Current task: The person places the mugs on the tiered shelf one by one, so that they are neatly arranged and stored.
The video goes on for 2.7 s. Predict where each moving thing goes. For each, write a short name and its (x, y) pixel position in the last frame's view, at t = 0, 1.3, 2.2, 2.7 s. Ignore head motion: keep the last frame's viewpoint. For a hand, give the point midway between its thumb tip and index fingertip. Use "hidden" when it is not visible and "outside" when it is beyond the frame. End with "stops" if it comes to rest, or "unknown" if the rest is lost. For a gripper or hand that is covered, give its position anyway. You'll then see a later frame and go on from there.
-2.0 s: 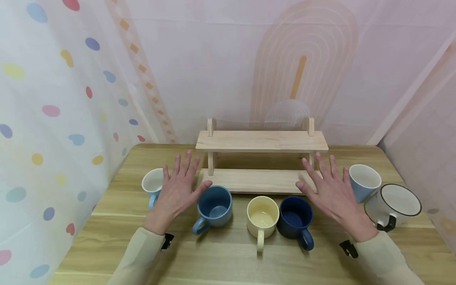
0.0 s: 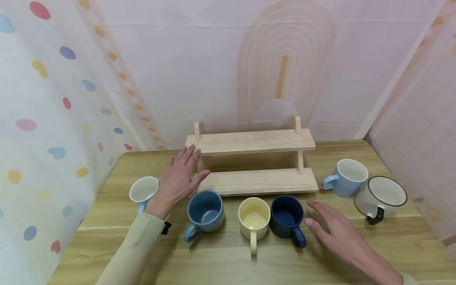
navy blue mug: (286, 216) (286, 217) (289, 211) (295, 186)
right hand: (295, 208) (284, 233) (291, 225) (298, 204)

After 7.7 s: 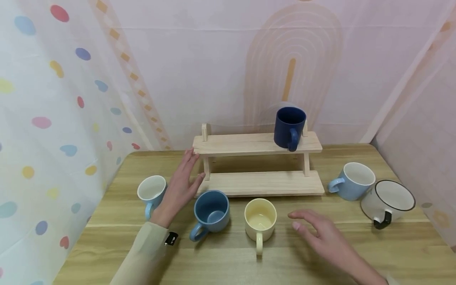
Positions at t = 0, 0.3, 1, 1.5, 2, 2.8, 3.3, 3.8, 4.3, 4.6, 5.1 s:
pale yellow mug: (260, 220) (260, 220) (260, 220) (261, 221) (263, 223) (268, 213) (267, 194) (265, 175) (260, 156) (259, 144) (258, 132)
left hand: (191, 164) (188, 171) (193, 186) stops
right hand: (279, 218) (276, 230) (261, 243) (250, 241) (257, 245) (266, 232) (265, 214) (261, 195) (253, 176) (251, 164) (248, 150)

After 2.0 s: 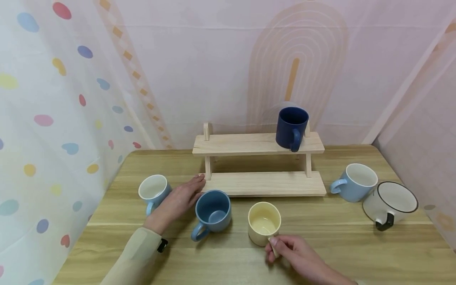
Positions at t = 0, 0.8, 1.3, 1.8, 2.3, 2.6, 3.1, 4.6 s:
pale yellow mug: (264, 223) (269, 213) (269, 194) (267, 175) (262, 156) (262, 145) (261, 132) (259, 128)
right hand: (258, 246) (268, 232) (267, 214) (263, 195) (256, 176) (253, 165) (250, 150) (245, 136)

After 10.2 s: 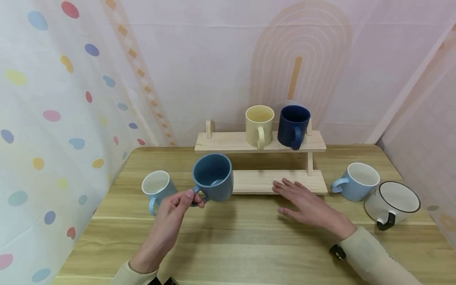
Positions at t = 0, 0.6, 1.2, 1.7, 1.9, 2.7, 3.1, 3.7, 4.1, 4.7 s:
teal blue mug: (214, 177) (221, 153) (223, 132) (225, 124) (225, 124) (227, 125) stops
left hand: (188, 195) (199, 170) (206, 148) (212, 136) (214, 135) (220, 134) (222, 134) (220, 136) (208, 142) (197, 156)

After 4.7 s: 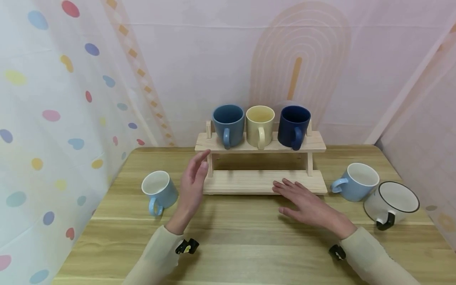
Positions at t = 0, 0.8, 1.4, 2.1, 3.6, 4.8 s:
light blue mug with white interior: (160, 190) (160, 190) (160, 190) (160, 190) (158, 190) (177, 178)
left hand: (198, 156) (166, 177) (141, 187) (128, 201) (143, 202) (158, 194)

